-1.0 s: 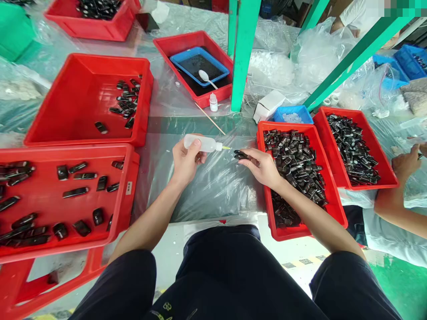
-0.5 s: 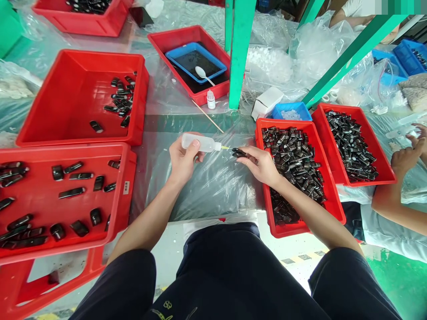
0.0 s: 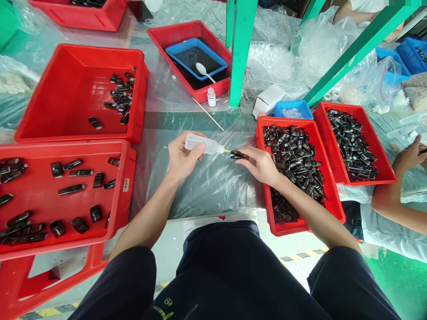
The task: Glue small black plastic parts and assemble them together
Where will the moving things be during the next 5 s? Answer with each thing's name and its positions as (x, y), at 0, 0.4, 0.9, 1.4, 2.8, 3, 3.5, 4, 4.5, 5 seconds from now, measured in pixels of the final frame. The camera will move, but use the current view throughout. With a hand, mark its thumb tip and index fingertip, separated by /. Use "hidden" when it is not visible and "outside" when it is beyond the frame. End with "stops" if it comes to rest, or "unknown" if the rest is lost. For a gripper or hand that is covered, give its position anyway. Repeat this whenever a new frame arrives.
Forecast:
translucent glue squeeze bottle: (204, 144) (204, 145) (203, 148) (204, 146) (204, 147) (204, 146) (204, 151) (204, 152) (194, 144) (189, 135)
small bunch of black plastic parts: (238, 155) (237, 156) (237, 155) (237, 155) (236, 158) (237, 157) (237, 157) (236, 157) (237, 155) (226, 178)
left hand: (206, 143)/(205, 142) (205, 143)/(205, 143) (209, 148)/(204, 143) (208, 147)/(206, 143) (206, 145)/(207, 145) (206, 146)/(206, 144) (210, 153)/(205, 146) (211, 153)/(206, 147) (192, 140)/(195, 138) (184, 128)/(190, 132)
right hand: (235, 162)/(231, 153) (234, 163)/(230, 155) (234, 162)/(231, 155) (234, 162)/(231, 155) (234, 165)/(231, 159) (235, 164)/(232, 159) (234, 163)/(232, 158) (234, 164)/(232, 158) (236, 161)/(233, 156) (225, 187)/(227, 176)

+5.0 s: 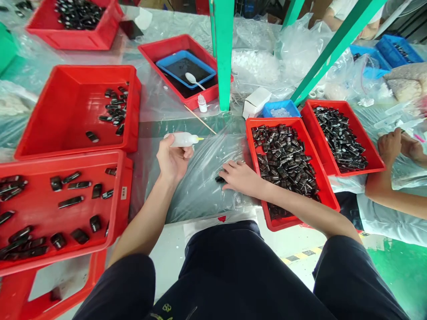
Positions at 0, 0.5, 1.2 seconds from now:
left hand: (175, 133)/(183, 137) (167, 127)/(181, 139) (164, 126)/(176, 144)
right hand: (221, 188)/(223, 177) (278, 152)/(276, 150) (273, 147)/(275, 146)

